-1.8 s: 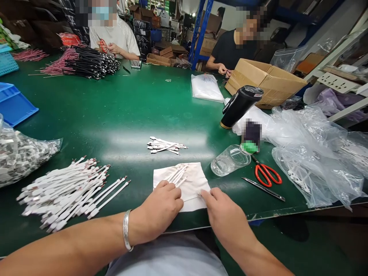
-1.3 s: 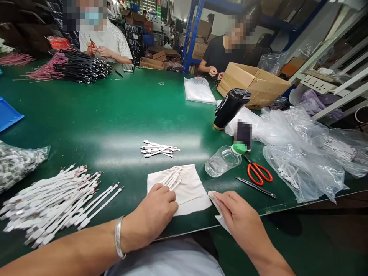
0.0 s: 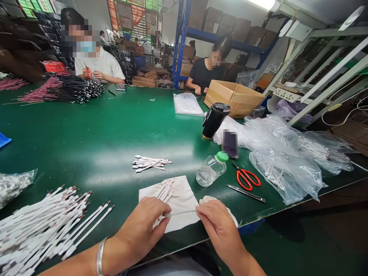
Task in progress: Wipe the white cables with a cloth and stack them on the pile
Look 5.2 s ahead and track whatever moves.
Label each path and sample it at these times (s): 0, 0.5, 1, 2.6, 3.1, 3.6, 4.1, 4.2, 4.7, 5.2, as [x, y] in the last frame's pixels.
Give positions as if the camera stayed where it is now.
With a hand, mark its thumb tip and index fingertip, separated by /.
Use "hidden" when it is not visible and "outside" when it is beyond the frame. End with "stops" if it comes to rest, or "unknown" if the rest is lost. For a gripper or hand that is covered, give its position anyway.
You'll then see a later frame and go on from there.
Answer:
single white cable: [182, 212] [182, 213] [182, 213] hidden hidden [181, 208] [178, 209] [178, 208] [176, 207] [169, 210]

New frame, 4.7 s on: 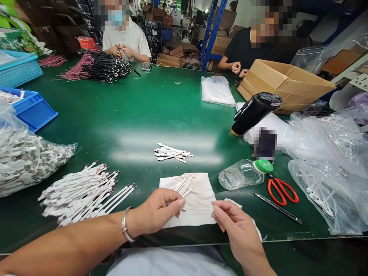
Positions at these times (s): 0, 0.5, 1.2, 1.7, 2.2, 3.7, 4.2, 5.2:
single white cable: [197, 205] [188, 204] [187, 205] [187, 205] [187, 205] hidden hidden hidden
small bunch of white cables: [173, 153] [173, 153] [173, 153] [175, 156] [175, 150] [166, 160] [161, 162] [163, 190]
left hand: [186, 201]/[179, 217] [163, 164]/[163, 164] [162, 163]/[162, 164] [165, 165]/[171, 152] [171, 158]/[171, 152] [172, 165]/[174, 164] [166, 161]/[171, 160] [167, 184]/[180, 185]
right hand: [215, 207]/[211, 205] [204, 201]/[203, 192] [205, 212]/[201, 208] [205, 217]/[201, 210] [206, 219]/[202, 216] [184, 158]/[180, 156] [172, 160]/[170, 160] [156, 207]/[152, 181]

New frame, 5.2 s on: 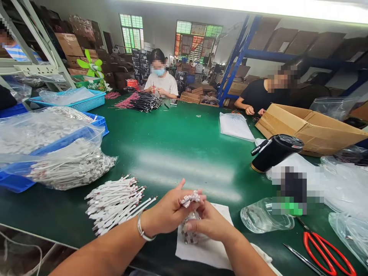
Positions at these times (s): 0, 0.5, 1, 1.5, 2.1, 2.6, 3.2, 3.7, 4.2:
small bunch of white cables: [191, 211] [191, 203] [192, 201] [194, 200] [192, 200] [191, 198] stops
left hand: [199, 204]/[209, 208] [197, 195]/[200, 195] [190, 183]/[195, 189] [193, 191]/[195, 183] [190, 185]/[195, 186] [187, 184]/[191, 185] [184, 183]/[188, 181] [188, 185]/[191, 184] [188, 185]/[192, 185]
right hand: [185, 226]/[180, 200] [178, 214]/[176, 219] [184, 203]/[177, 203] [185, 200]/[181, 199] [184, 209]/[179, 205] [184, 205]/[182, 204] [184, 206]/[186, 206] [185, 201]/[186, 202] [193, 190]/[185, 201]

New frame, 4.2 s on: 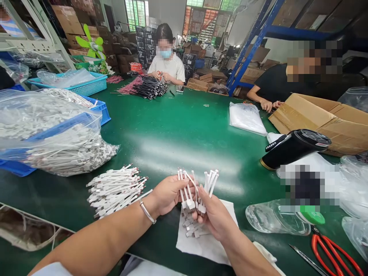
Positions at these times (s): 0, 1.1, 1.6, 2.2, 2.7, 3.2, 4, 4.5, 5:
small bunch of white cables: [197, 192] [197, 190] [197, 190] [193, 198] [191, 202] [181, 184] [183, 188] [182, 185] [182, 184]
left hand: [192, 180]/[196, 180] [190, 177]/[191, 174] [189, 176]/[189, 174] [199, 187]/[195, 181] [202, 196]/[203, 192] [185, 175]/[186, 170] [187, 178]/[189, 174] [187, 176]/[190, 170] [188, 177]/[189, 170]
right hand: [198, 185]/[188, 196] [195, 194]/[191, 198] [200, 185]/[192, 195] [188, 200]/[184, 212] [183, 209]/[179, 219] [189, 202]/[185, 203] [197, 189]/[197, 202] stops

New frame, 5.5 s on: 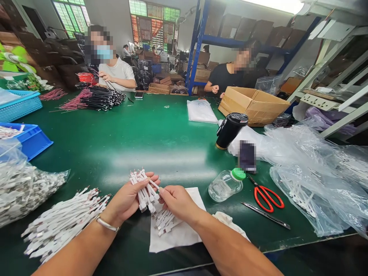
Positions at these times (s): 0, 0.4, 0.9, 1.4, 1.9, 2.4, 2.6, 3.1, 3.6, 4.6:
right hand: [161, 189]/[160, 205] [160, 190]/[160, 206] [160, 189]/[161, 204] [160, 190]/[162, 205] [160, 190]/[161, 205] [159, 190]/[161, 205] [156, 191]/[159, 206] [156, 192]/[161, 206] [154, 191]/[154, 202] [152, 195]/[155, 202]

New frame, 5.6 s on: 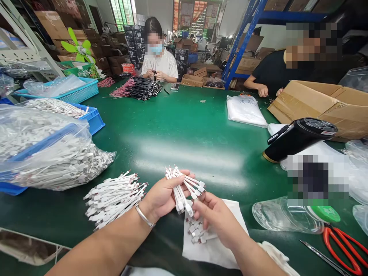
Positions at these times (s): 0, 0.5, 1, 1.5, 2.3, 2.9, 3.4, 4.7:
small bunch of white cables: [183, 190] [184, 189] [185, 191] [186, 190] [189, 192] [190, 192] [190, 193] [185, 190]
right hand: [192, 203]/[191, 204] [190, 204]/[191, 214] [189, 208]/[193, 213] [190, 206]/[191, 210] [188, 204]/[185, 206] [188, 208]/[184, 206] [182, 221]/[187, 230] [177, 225]/[184, 235]

